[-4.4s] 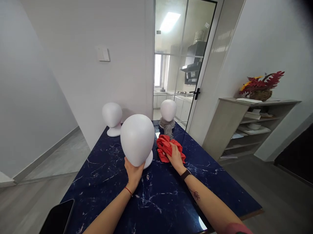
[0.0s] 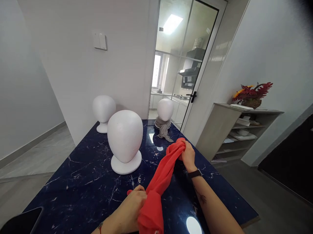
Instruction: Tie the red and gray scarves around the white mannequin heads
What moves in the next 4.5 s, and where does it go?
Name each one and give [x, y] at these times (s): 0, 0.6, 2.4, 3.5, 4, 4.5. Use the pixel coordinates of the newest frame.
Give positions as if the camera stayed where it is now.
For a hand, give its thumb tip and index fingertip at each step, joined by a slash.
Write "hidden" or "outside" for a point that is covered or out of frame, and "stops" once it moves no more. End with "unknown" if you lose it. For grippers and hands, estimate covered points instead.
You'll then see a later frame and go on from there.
red scarf: [161, 177] [157, 181] [139, 161] [136, 105] [150, 146] [148, 167]
right hand: [182, 149]/[178, 143] [167, 161]/[159, 160] [180, 153]/[174, 157] unknown

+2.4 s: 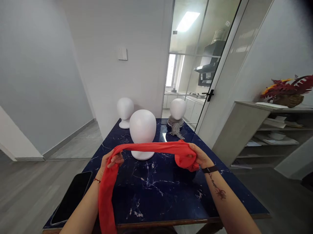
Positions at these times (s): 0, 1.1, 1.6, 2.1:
red scarf: [153, 148] [151, 105] [162, 139] [160, 156]
left hand: [117, 149]/[118, 151] [113, 109]/[117, 104] [124, 137]/[128, 135] [136, 151]/[143, 149]

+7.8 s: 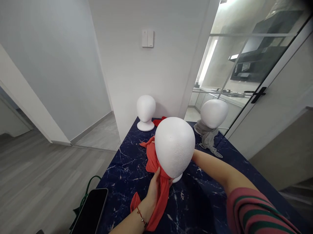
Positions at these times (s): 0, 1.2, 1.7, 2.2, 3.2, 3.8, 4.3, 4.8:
red scarf: [156, 166] [162, 180] [162, 182] [167, 182] [169, 187] [174, 195] [172, 187] [173, 188]
left hand: [161, 167]/[167, 164] [160, 167]/[168, 166] [168, 173]/[171, 173] [170, 172]/[171, 171] unknown

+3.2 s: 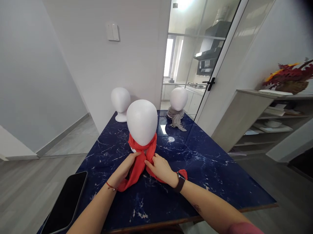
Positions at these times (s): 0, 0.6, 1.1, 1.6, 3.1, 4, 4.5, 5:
red scarf: [142, 157] [144, 158] [144, 155] [144, 154] [147, 154] [146, 150] stops
right hand: [146, 160]/[150, 164] [146, 166]/[144, 162] [148, 152]/[147, 159] [148, 158]/[147, 153] [147, 158]/[146, 151] [151, 150]/[150, 155] [153, 148]/[152, 152] [155, 146]/[154, 152]

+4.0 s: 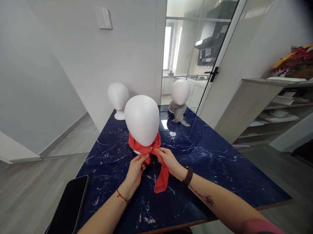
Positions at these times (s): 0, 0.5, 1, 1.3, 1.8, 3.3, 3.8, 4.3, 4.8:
red scarf: [149, 150] [149, 150] [148, 150] [147, 151] [147, 151] [151, 156] stops
left hand: [149, 155]/[148, 156] [150, 155]/[147, 155] [138, 153]/[135, 156] [131, 159]/[128, 156] [153, 165]/[153, 158] [133, 146]/[130, 145] [133, 145]/[129, 144] [134, 146]/[137, 145] [134, 147]/[135, 145]
right hand: [155, 149]/[154, 154] [157, 147]/[156, 151] [158, 145]/[157, 151] [160, 141]/[159, 147] [150, 162]/[149, 162] [161, 138]/[159, 135] [156, 135]/[157, 135] [158, 136]/[156, 134] [161, 139]/[158, 137]

